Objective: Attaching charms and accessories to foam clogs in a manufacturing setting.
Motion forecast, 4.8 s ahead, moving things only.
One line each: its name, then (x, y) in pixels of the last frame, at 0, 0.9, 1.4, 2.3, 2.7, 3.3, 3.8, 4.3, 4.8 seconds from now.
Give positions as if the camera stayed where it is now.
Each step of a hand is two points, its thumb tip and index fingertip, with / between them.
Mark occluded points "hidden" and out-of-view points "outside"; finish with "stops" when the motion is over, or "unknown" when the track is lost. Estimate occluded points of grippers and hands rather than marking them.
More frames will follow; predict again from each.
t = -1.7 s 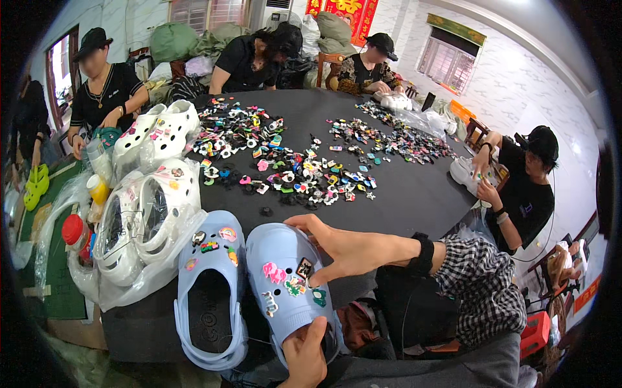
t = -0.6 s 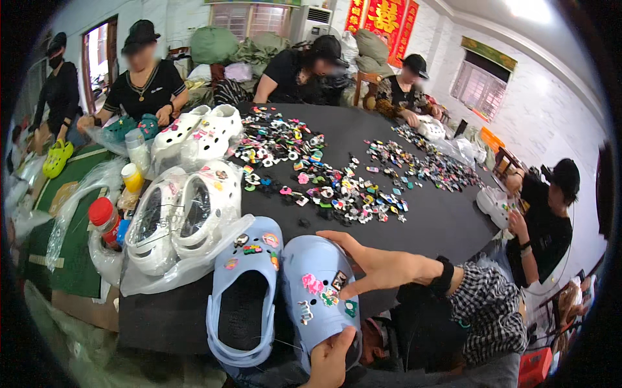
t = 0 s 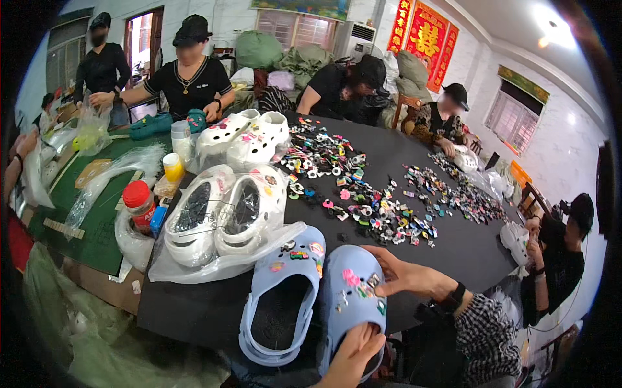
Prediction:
light blue clog with pink flower charm: (353, 306) (370, 306) (370, 306) (365, 292) (429, 330) (261, 184) (91, 191) (103, 201) (103, 201)
light blue clog with oval charms: (283, 294) (279, 287) (284, 288) (307, 290) (373, 276) (143, 87) (61, 175) (86, 180) (86, 180)
left hand: (367, 337)/(379, 330) (289, 291)/(304, 272) (312, 311)/(315, 281) (317, 359)/(285, 328) (360, 385)/(341, 372) (206, 286)/(189, 261) (219, 286)/(199, 257) (196, 286)/(172, 261) (159, 286)/(157, 275)
right hand: (376, 294)/(361, 252) (359, 323)/(371, 274) (372, 298)/(354, 281) (338, 368)/(330, 343) (417, 300)/(424, 252) (82, 67)/(108, 31) (51, 171)/(52, 154) (164, 225)/(152, 208) (337, 261)/(326, 239)

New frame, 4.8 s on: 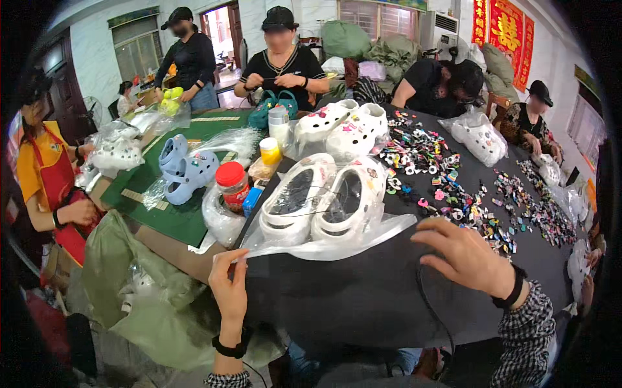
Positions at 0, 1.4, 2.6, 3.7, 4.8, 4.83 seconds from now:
white clog with Mario and planet charms: (296, 199) (321, 216) (321, 218) (324, 219) (374, 293) (374, 296)
white clog with bear and flower charms: (350, 201) (369, 201) (365, 201) (368, 204) (394, 236) (395, 237)
clear printed plastic shoe bag: (323, 211) (363, 224) (361, 227) (367, 232) (399, 264) (399, 266)
left hand: (243, 262)/(243, 252) (299, 321)/(298, 318) (286, 311)/(285, 310) (307, 304)/(306, 300) (298, 269)/(300, 255) (294, 260)/(293, 243)
right hand: (427, 262)/(422, 238) (320, 334)/(318, 321) (448, 243)/(448, 236) (381, 295)/(374, 281) (433, 304)/(433, 291) (434, 306)/(432, 294)

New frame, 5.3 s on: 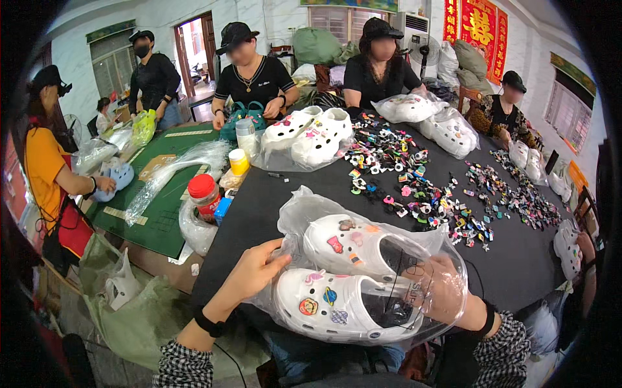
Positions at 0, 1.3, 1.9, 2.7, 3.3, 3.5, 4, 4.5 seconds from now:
white clog with Mario and planet charms: (345, 307) (370, 296) (316, 281) (316, 269) (308, 271) stops
white clog with bear and flower charms: (362, 249) (396, 250) (370, 253) (372, 270) stops
clear printed plastic shoe bag: (360, 272) (139, 145) (163, 178) hidden hidden hidden hidden hidden
pair of white clogs with charms: (568, 247) (568, 247) (568, 247) (568, 247) (526, 261) (527, 262) (532, 239) (305, 136)
left hand: (285, 257)/(287, 243) (172, 170)/(163, 157) (279, 296)/(270, 260) (297, 304)/(297, 275) (289, 304)/(294, 274) (291, 305)/(294, 277) (290, 315)/(299, 281) (281, 282)/(283, 262)
right hand: (410, 297)/(405, 278) (428, 281)/(431, 270) (362, 313)/(367, 280) (389, 325)/(383, 297) (537, 284)/(548, 276) (539, 290)/(546, 279) (557, 240)/(558, 239) (321, 109)/(315, 99)

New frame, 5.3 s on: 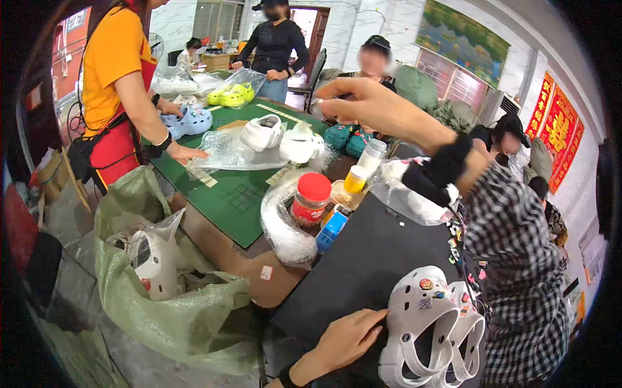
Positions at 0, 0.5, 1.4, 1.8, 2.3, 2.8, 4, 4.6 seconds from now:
white clog with Mario and planet charms: (421, 325) (421, 325) (419, 322) (411, 318) (422, 337) (417, 344) (418, 339) (415, 339)
white clog with bear and flower charms: (465, 335) (465, 335) (450, 332) (454, 332) (449, 346) (448, 346) (455, 359) (455, 359)
left hand: (380, 329)/(385, 311) (368, 320)/(376, 309) (441, 344)/(435, 325) (411, 334)/(425, 320) (437, 350)/(446, 349) (421, 346)/(429, 362) (418, 351)/(428, 362) (417, 353)/(426, 361)
right hand: (324, 108)/(325, 103) (571, 229)/(561, 221) (420, 386)/(425, 374) outside/(427, 387) outside outside/(433, 377) (465, 284)/(465, 278) (486, 284)/(480, 275)

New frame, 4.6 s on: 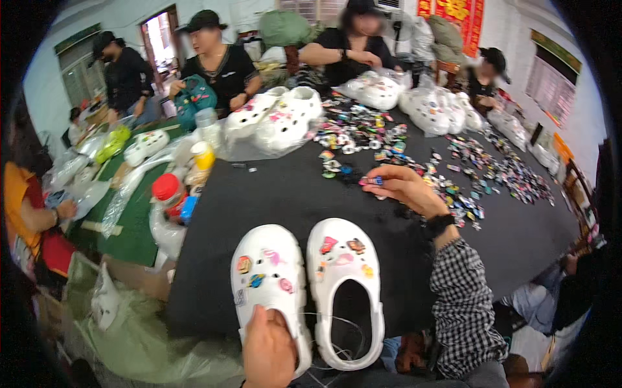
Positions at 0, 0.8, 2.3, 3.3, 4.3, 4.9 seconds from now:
white clog with Mario and planet charms: (270, 294) (265, 284) (285, 283) (294, 290) (265, 282) (256, 278)
pink and blue shoe charm: (370, 181) (320, 244) (291, 258) (303, 268) (263, 251) (255, 241)
left hand: (260, 313)/(275, 321) (284, 321)/(283, 319) (304, 316)/(286, 288) (314, 324)/(302, 295) (255, 309)/(262, 291) (261, 336)/(256, 290)
right hand: (384, 184)/(370, 177) (324, 250)/(311, 244) (291, 279)/(286, 254) (299, 282)/(263, 226) (320, 337)/(292, 330) (305, 308)/(292, 287)

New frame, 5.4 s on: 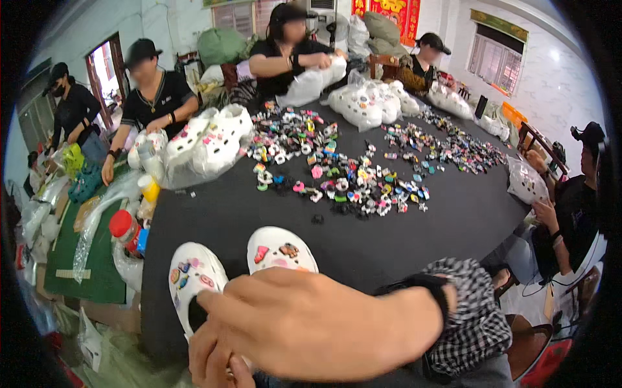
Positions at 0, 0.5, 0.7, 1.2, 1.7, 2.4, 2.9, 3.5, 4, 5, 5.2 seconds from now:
white clog with bear and flower charms: (283, 267) (283, 267) (283, 267) (283, 267) (283, 267) (283, 267) (289, 292) stops
pink and blue shoe charm: (185, 267) (183, 254) stops
small dark shoe charm: hidden hidden hidden hidden hidden (288, 185) (321, 148) hidden hidden hidden hidden
left hand: (234, 356)/(228, 331) (207, 261)/(196, 252) (247, 341)/(241, 324) (257, 358)/(255, 342) (241, 362)/(238, 339) (229, 359)/(224, 339) (338, 366)/(337, 350) (341, 345)/(332, 320) stops
right hand: (252, 343)/(228, 321) outside/(267, 385) (277, 384)/(278, 372) (310, 154)/(303, 154) (293, 166)/(289, 162) (294, 185)/(288, 181) (327, 148)/(325, 145) (312, 170)/(310, 169) (313, 160)/(309, 159) (318, 180)/(312, 181) (319, 180)/(314, 181)

